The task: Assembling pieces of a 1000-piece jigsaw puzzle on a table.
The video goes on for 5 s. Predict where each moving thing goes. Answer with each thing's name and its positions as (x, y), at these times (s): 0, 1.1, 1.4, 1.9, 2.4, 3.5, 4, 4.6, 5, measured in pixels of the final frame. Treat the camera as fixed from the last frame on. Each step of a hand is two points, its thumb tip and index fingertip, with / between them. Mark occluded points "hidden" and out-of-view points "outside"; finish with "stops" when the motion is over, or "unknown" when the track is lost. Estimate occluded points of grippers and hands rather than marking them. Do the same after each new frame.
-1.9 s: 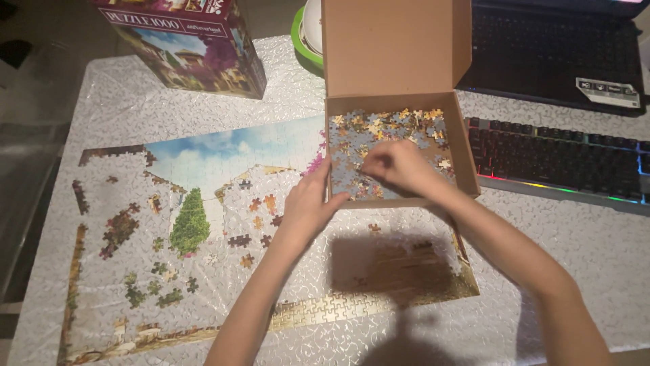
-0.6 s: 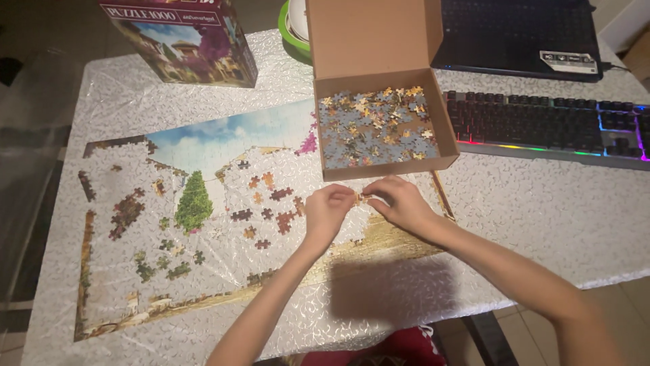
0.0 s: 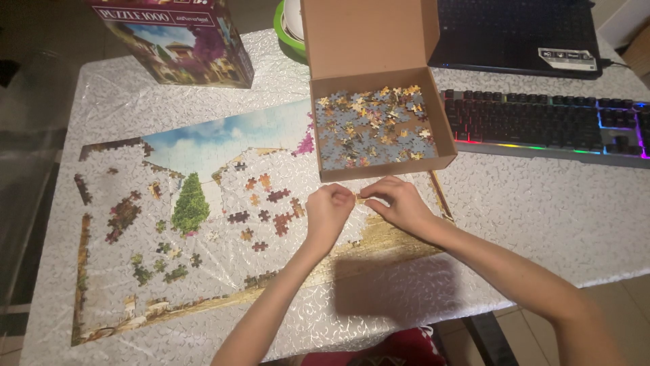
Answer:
orange-yellow puzzle piece: hidden hidden hidden (399, 131) (390, 175) (375, 190) (374, 193) (355, 190) (352, 192)
left hand: (352, 196)/(348, 195) (336, 165)/(337, 162) (331, 167)/(329, 166) (337, 199)/(335, 201) (354, 202)/(355, 196) (359, 203)/(348, 188) (357, 204)/(347, 189) stops
right hand: (368, 203)/(363, 194) (409, 160)/(398, 165) (402, 132)/(401, 126) (399, 138)/(404, 134) (391, 182)/(388, 176) (380, 188)/(378, 184) (379, 192)/(372, 187) (357, 188)/(357, 183) (357, 192)/(351, 186)

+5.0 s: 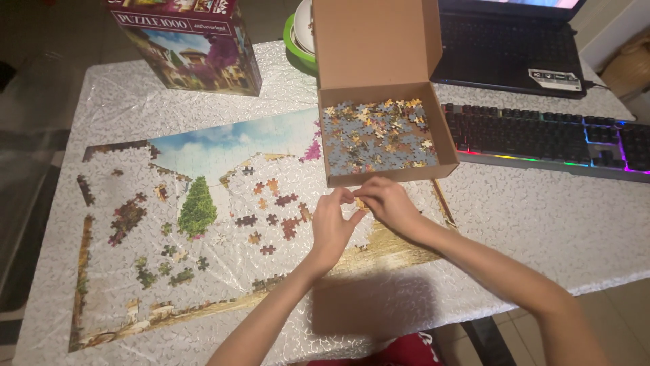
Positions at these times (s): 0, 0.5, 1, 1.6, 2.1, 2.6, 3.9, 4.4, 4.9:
left hand: (363, 212)/(350, 199) (364, 212)/(358, 200) (366, 214)/(361, 205) (331, 188)/(339, 171) (330, 186)/(340, 172) (329, 188)/(339, 173) (324, 187)/(336, 171) stops
right hand: (362, 199)/(356, 193) (378, 207)/(366, 198) (376, 214)/(367, 202) (406, 180)/(414, 177) (408, 179)/(413, 180) (390, 183)/(372, 180) (389, 134)/(382, 126) (411, 124)/(399, 120) (415, 175)/(413, 133)

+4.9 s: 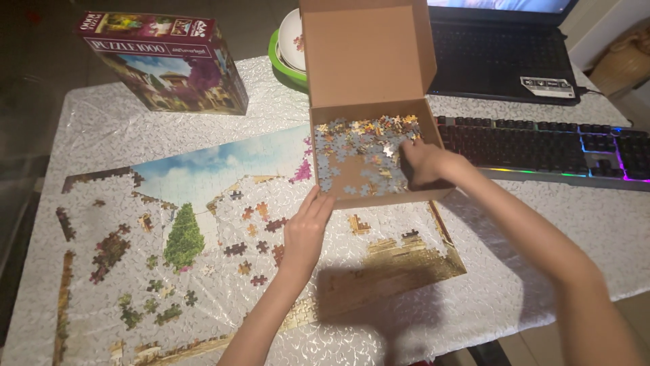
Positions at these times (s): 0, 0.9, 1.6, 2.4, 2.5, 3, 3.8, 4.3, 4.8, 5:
cream and pink puzzle piece: hidden hidden (345, 147) (326, 174) (327, 172) (329, 173) (271, 140) (267, 147) (273, 84) hidden
right hand: (412, 192)/(408, 148) (360, 155)/(359, 148) (343, 154)/(339, 144) (341, 188)/(321, 165) (343, 187)/(324, 163) (342, 186)/(328, 163) (288, 146)/(269, 130) (281, 151)/(263, 139) (284, 97)/(276, 90) (293, 59)/(291, 48)

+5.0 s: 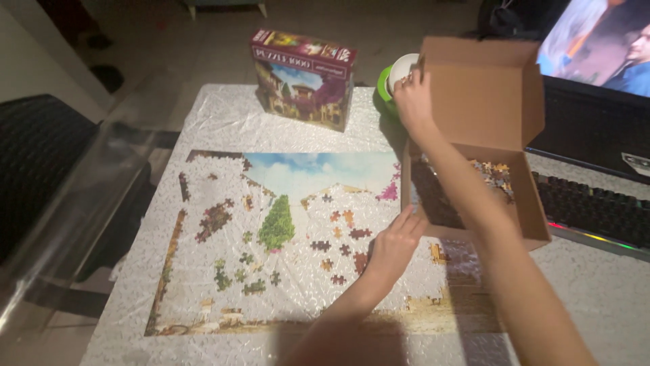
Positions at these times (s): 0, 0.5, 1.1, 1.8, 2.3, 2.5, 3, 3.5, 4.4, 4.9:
brown and white puzzle piece: hidden hidden hidden hidden hidden hidden hidden hidden (485, 191) (492, 207)
right hand: (403, 94)/(404, 85) (394, 97)/(395, 94) (515, 218)/(490, 207) (459, 211)/(442, 198) (503, 197)/(476, 191) (515, 205)/(493, 197) (508, 214)/(467, 194) (493, 206)/(464, 186) (493, 191)/(489, 186) (508, 229)/(498, 195)

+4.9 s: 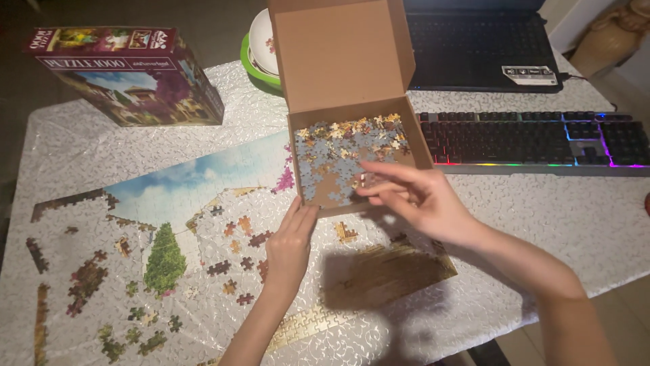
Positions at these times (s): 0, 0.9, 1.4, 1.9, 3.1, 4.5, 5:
brown and white puzzle piece: (362, 180) (349, 190) (311, 217) (226, 253) (212, 258) (458, 212) (454, 203)
left hand: (300, 221)/(313, 206) (302, 231)/(312, 210) (308, 229)/(314, 215) (327, 225)/(325, 200) (319, 214)/(323, 197) (343, 223)/(347, 202) (340, 225)/(344, 203)
right hand: (383, 198)/(362, 166) (372, 215)/(350, 179) (336, 243)/(316, 205) (252, 271)/(232, 230) (236, 275)/(215, 244) (465, 213)/(463, 204) (455, 205)/(457, 201)

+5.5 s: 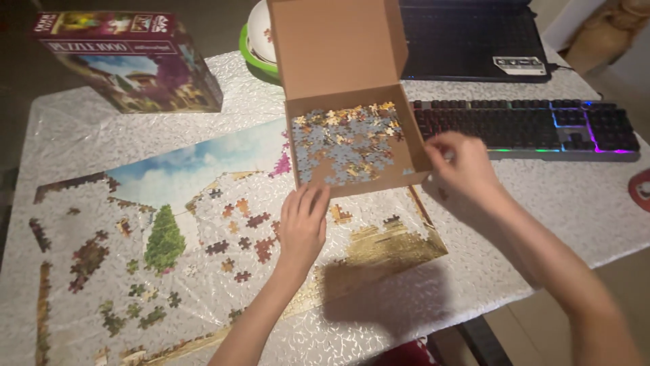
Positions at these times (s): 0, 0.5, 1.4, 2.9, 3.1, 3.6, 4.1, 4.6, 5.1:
dark brown puzzle piece: hidden hidden hidden (304, 210) (283, 214) (258, 223) (259, 224) (266, 215) (265, 222)
left hand: (320, 215)/(325, 187) (313, 213)/(326, 188) (314, 212)/(325, 189) (257, 234)/(257, 213) (186, 249)/(190, 239) (199, 262)/(205, 250) stops
right hand: (431, 150)/(429, 145) (386, 182)/(362, 184) (388, 116)/(389, 113) (309, 218)/(297, 204) (290, 219)/(277, 209) (262, 228)/(256, 220) (266, 227)/(258, 220) (277, 218)/(263, 211) (274, 219)/(266, 212)

